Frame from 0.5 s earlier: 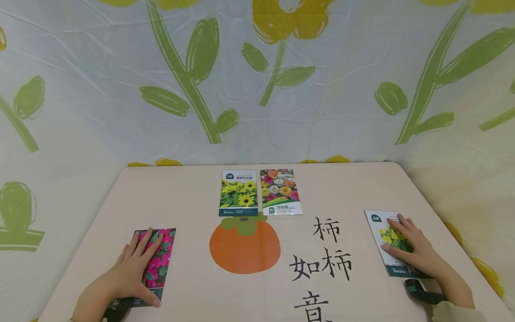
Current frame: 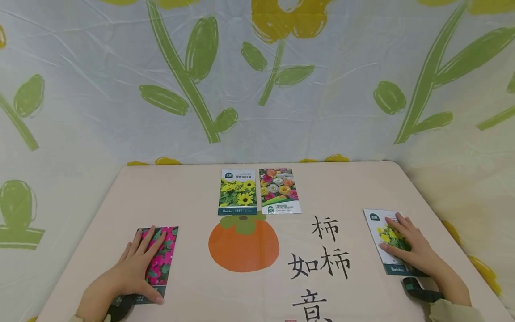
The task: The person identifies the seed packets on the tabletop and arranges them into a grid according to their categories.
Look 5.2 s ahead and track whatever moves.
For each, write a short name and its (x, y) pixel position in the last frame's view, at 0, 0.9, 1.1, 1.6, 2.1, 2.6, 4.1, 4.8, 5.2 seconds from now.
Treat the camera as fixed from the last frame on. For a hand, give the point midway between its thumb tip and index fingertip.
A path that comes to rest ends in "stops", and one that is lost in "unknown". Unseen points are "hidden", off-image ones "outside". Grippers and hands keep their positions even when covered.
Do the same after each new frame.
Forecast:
pink flower seed packet: (149, 263) (153, 262) (154, 262) (156, 262) (160, 261) (164, 260) (175, 260) (181, 260) (185, 260)

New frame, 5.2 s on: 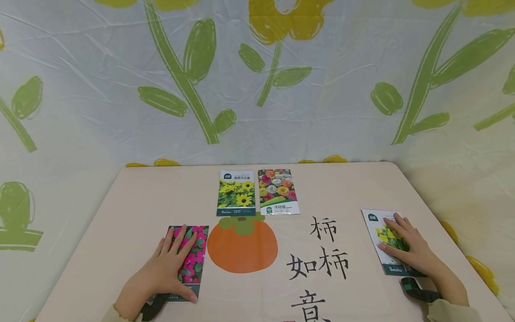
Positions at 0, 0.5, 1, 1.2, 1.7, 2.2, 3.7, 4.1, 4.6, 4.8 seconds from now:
pink flower seed packet: (183, 261) (188, 260) (191, 260) (192, 260) (195, 259) hidden hidden (213, 258) (216, 258) (218, 257)

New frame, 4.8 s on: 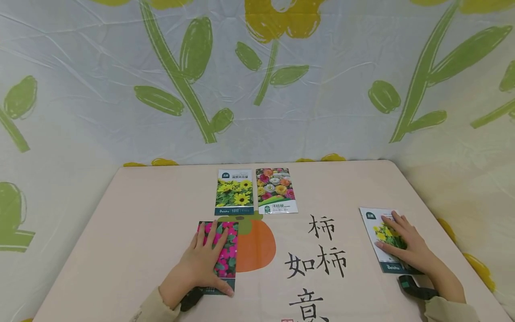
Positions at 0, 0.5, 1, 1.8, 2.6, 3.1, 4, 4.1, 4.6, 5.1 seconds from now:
pink flower seed packet: (216, 257) (220, 256) hidden hidden (233, 254) (233, 254) hidden hidden hidden hidden
white seed packet with yellow flower bouquet: (390, 240) (390, 240) (390, 240) (390, 240) (390, 240) (390, 240) (381, 240) (378, 240) (372, 243) (364, 246)

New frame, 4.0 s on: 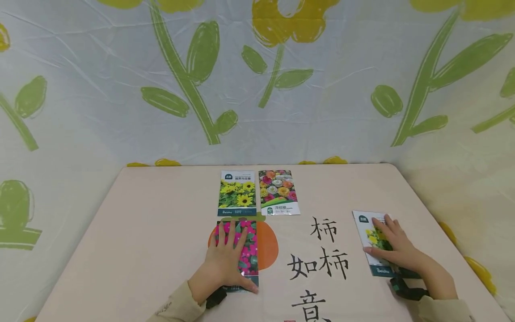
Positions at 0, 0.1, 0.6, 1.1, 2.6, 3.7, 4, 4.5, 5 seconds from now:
white seed packet with yellow flower bouquet: (383, 242) (381, 243) (375, 245) (366, 248) (341, 254) (329, 256) (324, 257) (314, 257) (307, 257)
right hand: (379, 234) (377, 234) (369, 234) (359, 239) (332, 247) (321, 249) (315, 250) (306, 250) (298, 250)

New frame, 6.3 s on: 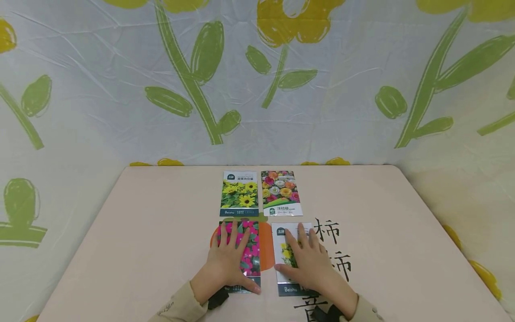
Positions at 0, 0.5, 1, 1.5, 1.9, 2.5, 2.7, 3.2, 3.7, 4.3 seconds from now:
right hand: (288, 249) (296, 252) (297, 260) (294, 259) unknown

